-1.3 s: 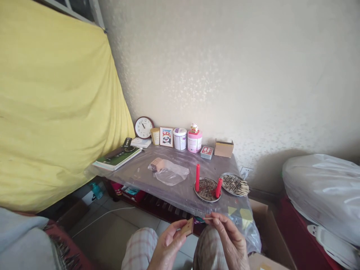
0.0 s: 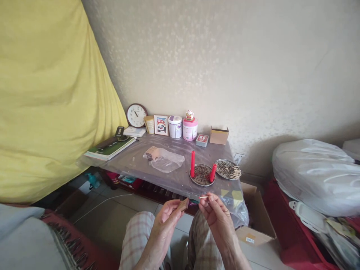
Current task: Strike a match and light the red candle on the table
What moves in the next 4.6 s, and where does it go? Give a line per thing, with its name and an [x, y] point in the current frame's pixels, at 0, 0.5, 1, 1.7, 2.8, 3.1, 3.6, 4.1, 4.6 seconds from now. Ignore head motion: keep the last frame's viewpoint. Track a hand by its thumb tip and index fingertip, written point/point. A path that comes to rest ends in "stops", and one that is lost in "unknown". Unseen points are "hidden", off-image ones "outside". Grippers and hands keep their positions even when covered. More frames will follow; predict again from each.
wooden matchstick: [204, 197] [197, 201] [192, 204] [192, 205] [192, 203] [192, 203] [192, 201] [200, 190] [203, 184]
left hand: [180, 206]/[182, 202] [182, 207]/[183, 203] [181, 208]/[184, 202] [181, 208]/[183, 202] [182, 207]/[182, 202] [181, 208]/[183, 203] [180, 202]/[181, 198] [180, 201]/[180, 196] [174, 202]/[175, 199]
right hand: [210, 196]/[208, 195] [204, 202]/[202, 200] [199, 211]/[193, 206] [199, 211]/[193, 206] [198, 215]/[192, 207] [199, 214]/[193, 207] [199, 205]/[193, 202] [203, 192]/[200, 191] [209, 187]/[208, 187]

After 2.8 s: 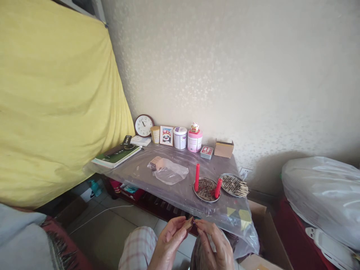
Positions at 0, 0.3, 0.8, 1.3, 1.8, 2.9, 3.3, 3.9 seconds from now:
small brown matchbox: [188, 223] [189, 222] [189, 219] [188, 217] [182, 219] [179, 228] stops
wooden matchstick: [196, 221] [196, 221] [196, 218] [205, 207] [208, 200] [223, 197] [225, 194] [227, 187]
left hand: [185, 225]/[186, 219] [185, 226]/[186, 220] [184, 220]/[185, 214] [184, 218]/[184, 212] [178, 219]/[179, 215] [173, 230]/[174, 225] stops
right hand: [203, 235]/[196, 226] [203, 234]/[197, 226] [204, 224]/[198, 220] [208, 209]/[204, 208] [214, 204]/[213, 204] [231, 200]/[229, 198] [233, 196]/[231, 195] [234, 191]/[234, 191]

